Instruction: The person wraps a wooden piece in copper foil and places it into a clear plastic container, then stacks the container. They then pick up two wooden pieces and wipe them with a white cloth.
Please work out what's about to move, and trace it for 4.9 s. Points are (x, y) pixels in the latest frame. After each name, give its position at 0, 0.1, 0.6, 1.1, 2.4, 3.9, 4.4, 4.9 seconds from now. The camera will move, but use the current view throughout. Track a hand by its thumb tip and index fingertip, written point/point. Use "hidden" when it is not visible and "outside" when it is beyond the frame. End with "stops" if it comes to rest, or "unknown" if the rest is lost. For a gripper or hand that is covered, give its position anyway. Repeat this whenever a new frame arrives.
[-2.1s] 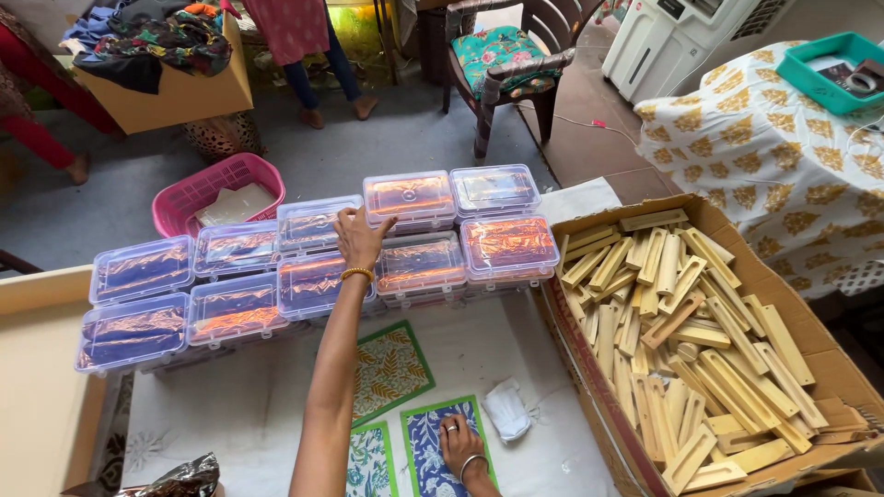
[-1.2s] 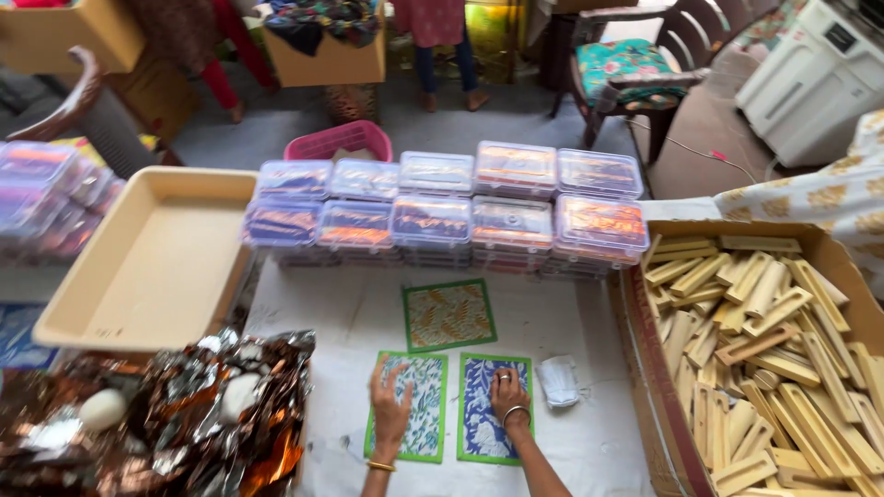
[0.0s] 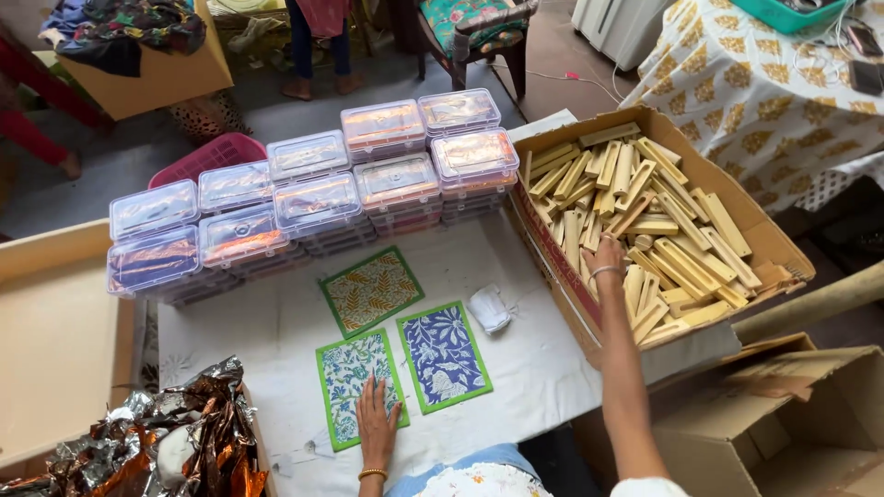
grooved wooden piece: hidden hidden (618, 260) (450, 335) (391, 358) (421, 346) (562, 253) hidden
grooved wooden piece: hidden hidden (635, 253) (466, 330) (421, 338) (593, 247) hidden hidden
left hand: (401, 401)/(381, 377) (401, 401)/(380, 377) (400, 402)/(381, 381) (439, 363)/(437, 339) (385, 376)/(401, 371) (413, 370)/(418, 361) (562, 265)/(564, 257) (543, 301)/(540, 289)
right hand: (580, 251)/(604, 236) (583, 277)/(611, 269) (612, 246)/(646, 241) (448, 308)/(460, 303) (424, 367)/(428, 347) (573, 263)/(582, 262) (560, 263)/(581, 250) (567, 258)/(601, 248)

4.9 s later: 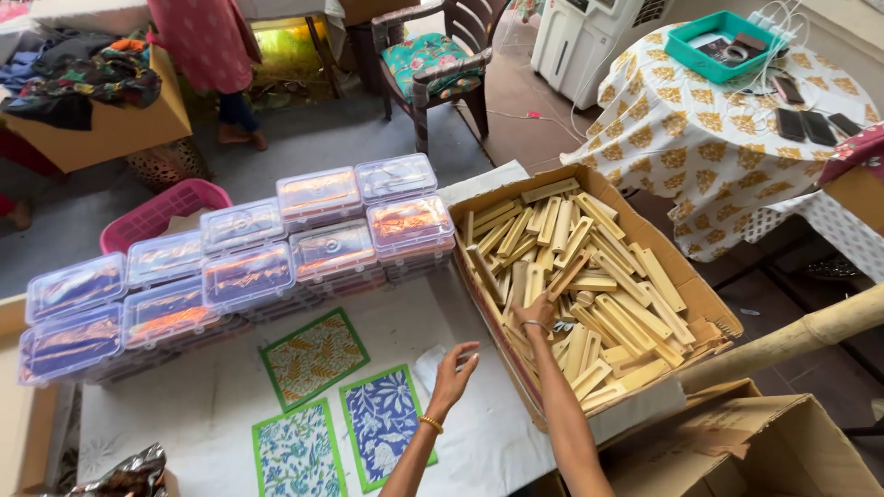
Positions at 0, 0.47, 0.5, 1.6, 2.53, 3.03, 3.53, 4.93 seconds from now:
white cloth: (431, 366) hidden hidden (407, 353) (349, 402) (353, 399) (323, 420) (334, 397)
grooved wooden piece: (530, 286) (433, 352) (420, 362) (347, 410) (355, 418) (353, 425) (337, 418) (329, 412)
grooved wooden piece: (540, 282) (445, 346) (430, 359) (355, 419) stops
left hand: (477, 357)/(476, 343) (391, 393)/(413, 377) (383, 396)/(410, 379) (345, 438)/(334, 420) outside unknown
right hand: (511, 305)/(545, 293) (438, 358)/(439, 353) (424, 369)/(429, 365) (419, 369)/(410, 351) (359, 423)/(345, 405) (361, 411)/(350, 392) (347, 431)/(320, 418) (349, 414)/(331, 391)

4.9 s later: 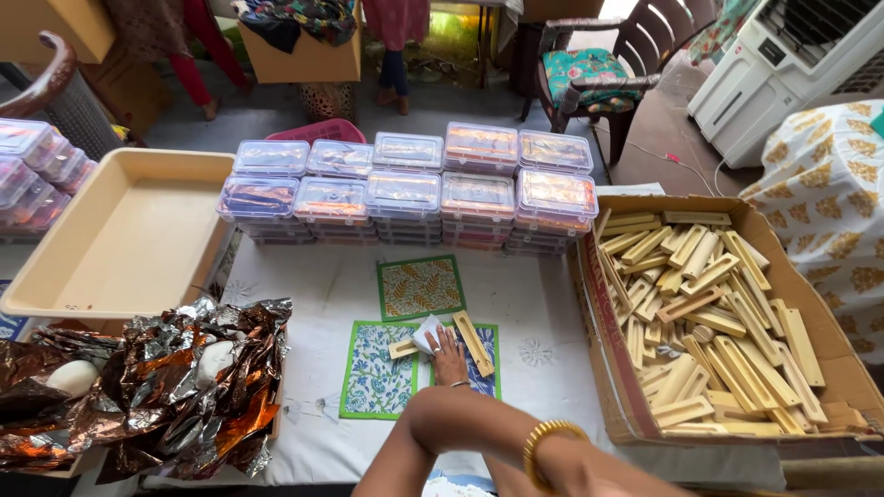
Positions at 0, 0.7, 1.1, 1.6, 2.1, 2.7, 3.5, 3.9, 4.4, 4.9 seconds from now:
white cloth: (427, 333) (420, 334) (417, 335) (401, 357) (424, 337) (425, 340) (433, 334) (405, 348) (398, 353) (427, 334)
left hand: (470, 375)/(496, 346) (564, 447)/(550, 403) (415, 372)/(390, 340) (391, 371)/(389, 344) (392, 361)/(396, 356) (394, 366)/(393, 354) (391, 365)/(395, 356) stops
right hand: (434, 353)/(427, 327) (432, 353)/(421, 328) (423, 357)/(416, 335) (415, 369)/(403, 355) (438, 344)/(434, 325) (428, 357)/(424, 346) (429, 345)/(431, 342) (407, 361)/(408, 354) (401, 365)/(402, 358) (426, 346)/(428, 338)

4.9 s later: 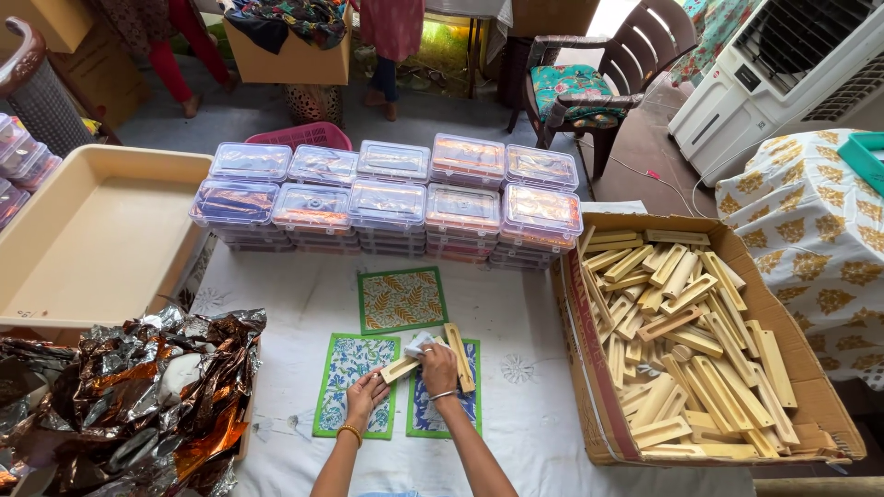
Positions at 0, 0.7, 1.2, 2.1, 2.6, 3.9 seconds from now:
white cloth: (420, 344) (418, 347) (407, 355) (422, 345) (416, 332) (384, 375)
right hand: (419, 356)/(420, 349) (419, 360)/(420, 353) (408, 367)/(413, 360) (421, 356)/(424, 351) (416, 346)/(420, 339) (399, 394)/(380, 372)

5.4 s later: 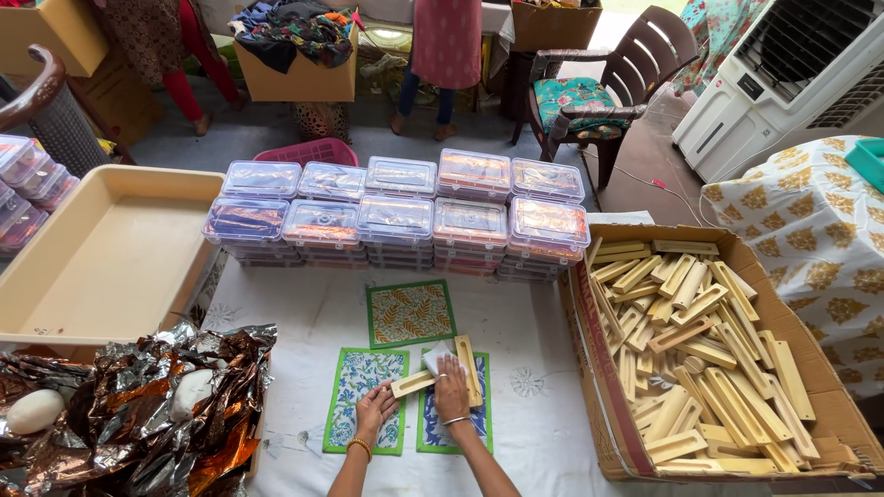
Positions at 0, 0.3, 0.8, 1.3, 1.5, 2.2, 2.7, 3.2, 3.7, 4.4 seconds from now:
white cloth: (437, 356) (389, 383) (433, 362) (421, 366) (437, 361) (436, 358) (392, 381) (416, 365) (430, 350) (418, 382)
left hand: (384, 385)/(391, 379) (382, 388)/(385, 378) (385, 387)/(394, 381) (384, 386)/(392, 381) (384, 386)/(394, 381) (383, 387)/(393, 382) (386, 389)/(392, 384) (388, 388)/(396, 382) (406, 389)/(401, 376) (413, 401)/(408, 390)
right hand: (438, 377)/(439, 354) (403, 408)/(379, 390) (438, 382)/(426, 360) (426, 390)/(411, 368) (436, 379)/(429, 356) (433, 378)/(425, 355) (399, 402)/(384, 380) (421, 384)/(413, 361) (438, 359)/(436, 350) (431, 392)/(419, 374)

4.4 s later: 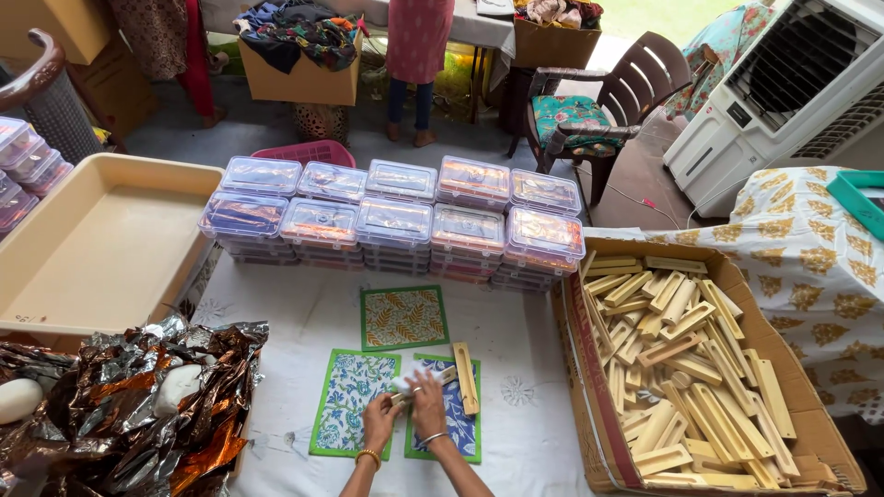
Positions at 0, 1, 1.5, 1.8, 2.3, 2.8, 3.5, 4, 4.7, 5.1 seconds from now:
white cloth: (406, 382) (390, 382) (419, 379) (383, 383) (418, 381) (376, 383) (399, 376) (424, 367) (427, 364) (381, 379)
grooved wooden piece: (424, 385) (418, 383) (406, 387) (411, 388) (410, 393) (415, 386) (422, 385) (415, 389) (413, 386) (421, 383)
left hand: (400, 402)/(395, 391) (381, 386)/(392, 380) (369, 381)/(392, 381) (360, 381)/(384, 382) stops
right hand: (419, 393)/(408, 374) (390, 405)/(380, 381) (417, 388)/(417, 367) (380, 409)/(378, 382) (416, 394)/(405, 373) (378, 411)/(371, 386) (401, 393)/(397, 371) (420, 382)/(417, 364) (419, 381)/(416, 361) (379, 410)/(371, 387)

